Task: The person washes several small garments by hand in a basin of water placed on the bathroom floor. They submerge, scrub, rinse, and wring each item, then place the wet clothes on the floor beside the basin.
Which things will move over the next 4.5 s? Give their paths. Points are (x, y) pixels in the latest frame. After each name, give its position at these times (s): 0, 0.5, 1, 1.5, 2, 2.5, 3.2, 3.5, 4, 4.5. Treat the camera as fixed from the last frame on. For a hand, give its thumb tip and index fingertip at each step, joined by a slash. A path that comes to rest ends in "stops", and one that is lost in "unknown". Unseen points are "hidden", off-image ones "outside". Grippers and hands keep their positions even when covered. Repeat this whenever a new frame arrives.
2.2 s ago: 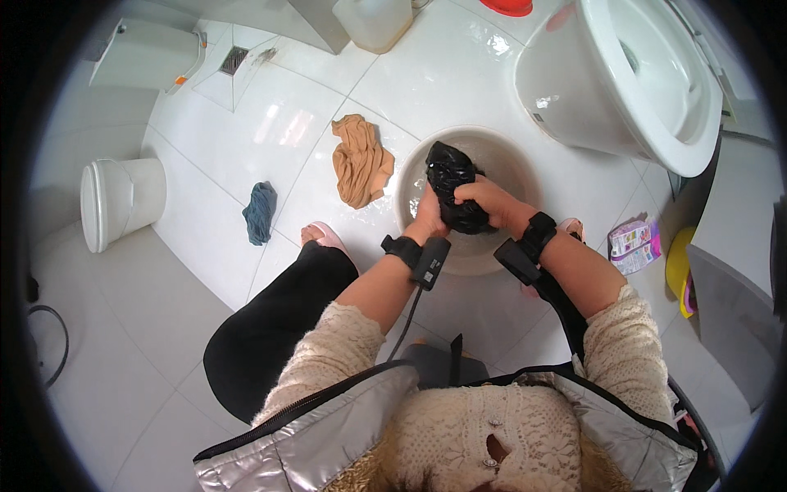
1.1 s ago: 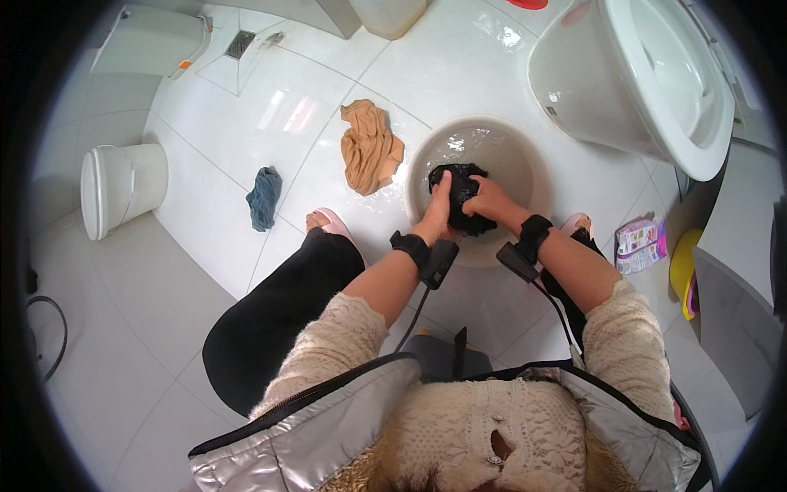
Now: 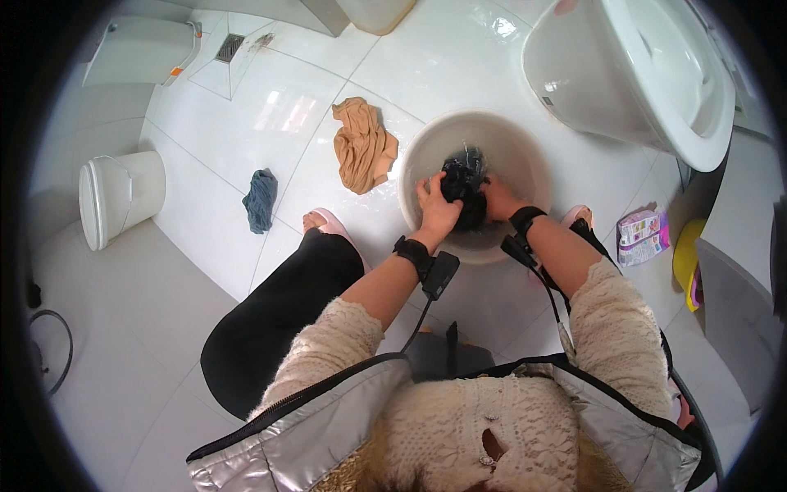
black garment: (465, 191) (448, 187) (471, 184) (470, 195) (446, 195) (476, 191) (451, 187) (454, 188) (472, 196) (463, 191)
left hand: (459, 199)/(443, 177) (442, 154)/(456, 163) (468, 184)/(468, 178) (459, 203)/(449, 189) (442, 163)/(459, 170) (463, 190)/(460, 192) (436, 153)/(457, 167) (450, 163)/(466, 167) (460, 194)/(457, 189) (450, 160)/(465, 175)
right hand: (487, 219)/(478, 189) (455, 212)/(447, 196) (483, 200)/(480, 179) (483, 215)/(478, 184) (448, 202)/(448, 189) (500, 204)/(489, 177) (459, 206)/(457, 193) (453, 195)/(455, 179) (496, 207)/(478, 171) (472, 193)/(465, 172)

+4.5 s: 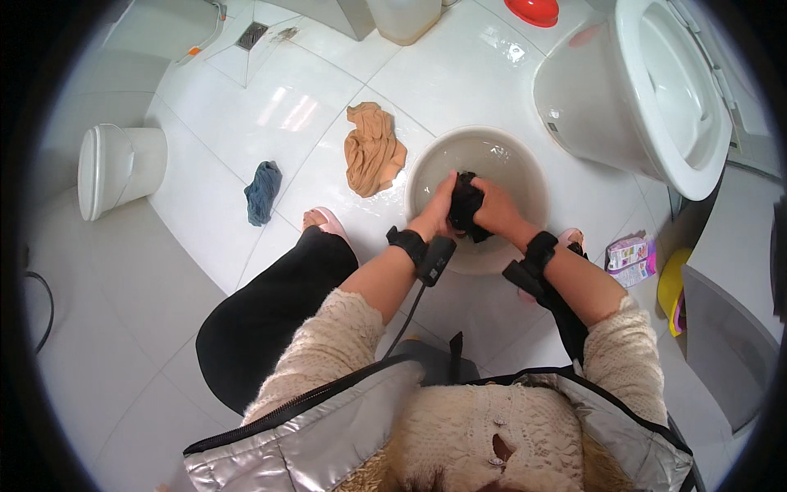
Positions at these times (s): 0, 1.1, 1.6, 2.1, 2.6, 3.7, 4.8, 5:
left hand: (456, 173)/(467, 189) (450, 197)/(444, 190) (458, 183)/(470, 188) (464, 198)/(465, 198) (461, 191)/(456, 193) (461, 201)/(436, 190) (459, 205)/(446, 194) (466, 198)/(458, 192)
right hand: (473, 207)/(469, 186) (482, 228)/(478, 203) (453, 214)/(458, 209) (496, 213)/(487, 182) (490, 211)/(483, 198) (493, 222)/(483, 200) (501, 214)/(489, 191) (487, 217)/(480, 200)

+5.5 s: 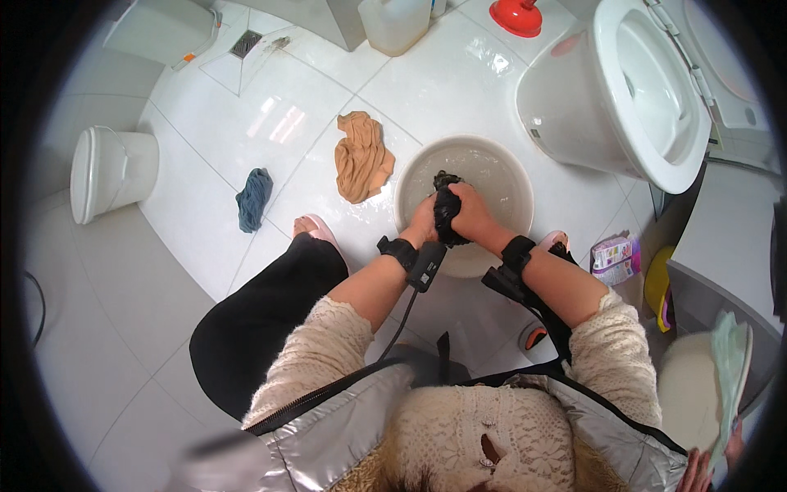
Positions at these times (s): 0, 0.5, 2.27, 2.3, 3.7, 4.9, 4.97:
black garment: (446, 208) (461, 202) (452, 174) (452, 173) (477, 215) (495, 246) (496, 245)
left hand: (443, 191)/(454, 194) (446, 195)/(425, 196) (465, 181)/(472, 188) (466, 180)/(473, 186) (477, 190)/(492, 206) (505, 229)/(501, 225) (505, 230)/(500, 223)
right hand: (449, 207)/(447, 192) (490, 210)/(482, 192) (468, 243)/(471, 224) (469, 246)/(472, 229) (477, 257)/(472, 257) (489, 193)/(488, 187) (492, 192)/(492, 186)

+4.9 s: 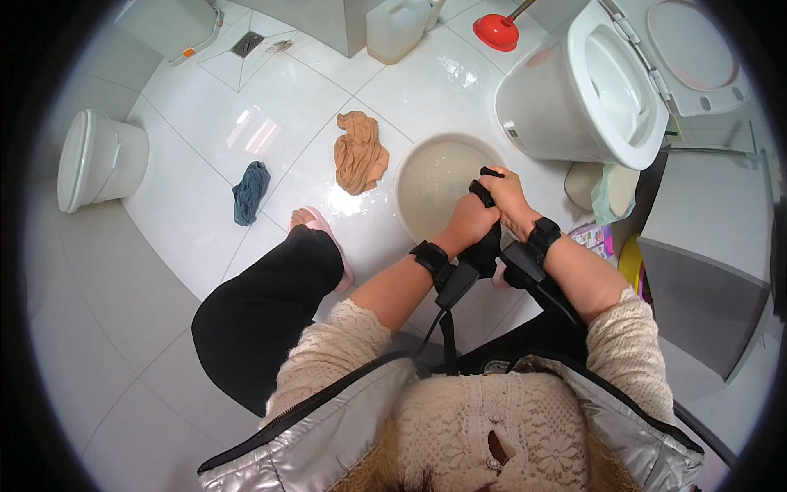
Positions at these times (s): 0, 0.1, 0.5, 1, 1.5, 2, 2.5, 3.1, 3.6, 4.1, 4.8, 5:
black garment: (486, 228) (486, 227) (499, 213) (486, 190) (235, 149) (248, 187) stops
tan garment: (359, 154) (359, 154) (359, 154) (359, 154) (359, 154) (359, 154) (359, 155) (356, 143) (505, 179) (454, 189) (439, 191) (443, 191)
left hand: (497, 208)/(492, 206) (497, 208)/(491, 205) (500, 233)/(495, 220) (471, 207)/(462, 189) (238, 167)/(233, 149) (241, 185)/(228, 169) (356, 192)/(352, 187) (343, 123)/(327, 110) (531, 135)/(531, 132) (451, 209)/(443, 186) (426, 168)/(445, 185) (460, 194)/(460, 184)
right hand: (480, 179)/(479, 175) (483, 178)/(482, 174) (496, 181)/(490, 185) (503, 165)/(481, 182) (494, 195)/(489, 200) (502, 214)/(499, 215) (498, 217)/(496, 218) (483, 194)/(480, 182) (511, 190)/(498, 159) (469, 218)/(467, 184) (435, 201)/(430, 191) (432, 198)/(431, 187)

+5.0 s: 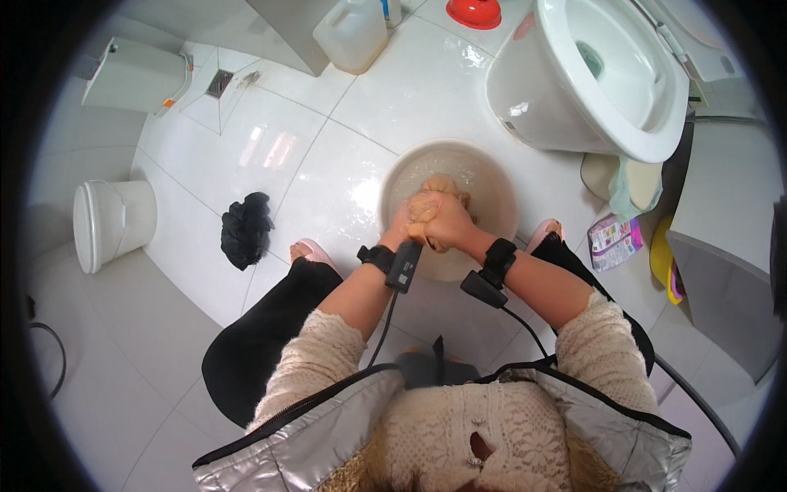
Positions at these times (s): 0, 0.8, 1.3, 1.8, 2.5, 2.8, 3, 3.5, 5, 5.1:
tan garment: (430, 210) (439, 227) (427, 216) (449, 222) stops
left hand: (447, 213)/(450, 198) (438, 222)/(417, 208) (437, 201)/(446, 199) (441, 209)/(449, 213) (454, 217)/(455, 210) (459, 208)/(464, 204) (460, 208)/(464, 210) (458, 206)/(464, 209) (461, 214)/(464, 203) (460, 213)/(462, 201)
right hand: (416, 223)/(414, 210) (454, 234)/(449, 214) (423, 215)/(425, 207) (465, 236)/(465, 192) (475, 275)/(487, 272) (461, 266)/(478, 265) (459, 257)/(475, 260) (458, 259)/(467, 255) (458, 277)/(454, 243) (457, 272)/(454, 243)

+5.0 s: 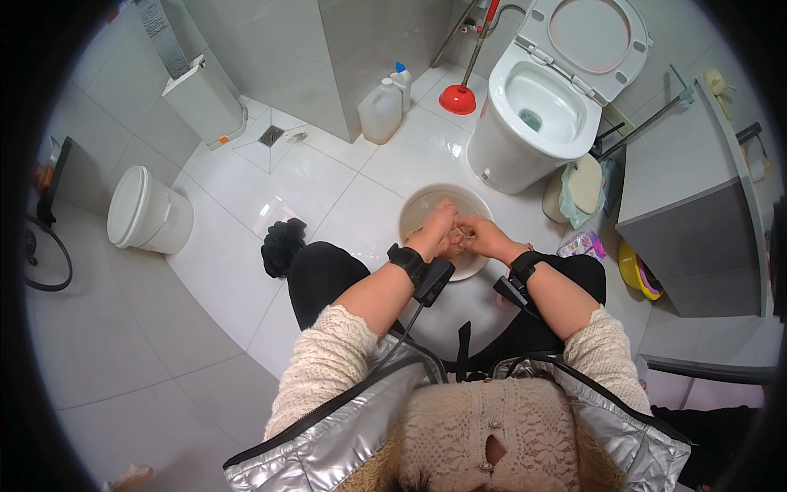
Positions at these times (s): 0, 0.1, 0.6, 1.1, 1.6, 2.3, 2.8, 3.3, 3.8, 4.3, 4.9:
left hand: (457, 206)/(459, 205) (457, 206)/(457, 204) (456, 208)/(458, 205) (456, 207)/(454, 201) (453, 194)/(452, 188) (415, 224)/(417, 225) (338, 136)/(340, 139) (318, 21)/(324, 22) outside outside outside
right hand: (460, 246)/(455, 226) (459, 245)/(455, 227) (459, 244)/(454, 228) (467, 245)/(459, 233) (474, 259)/(464, 246) (453, 269)/(449, 260) (507, 244)/(500, 228) (532, 124)/(536, 122) (531, 103)/(509, 95) (567, 135)/(541, 117) (726, 207)/(716, 195)

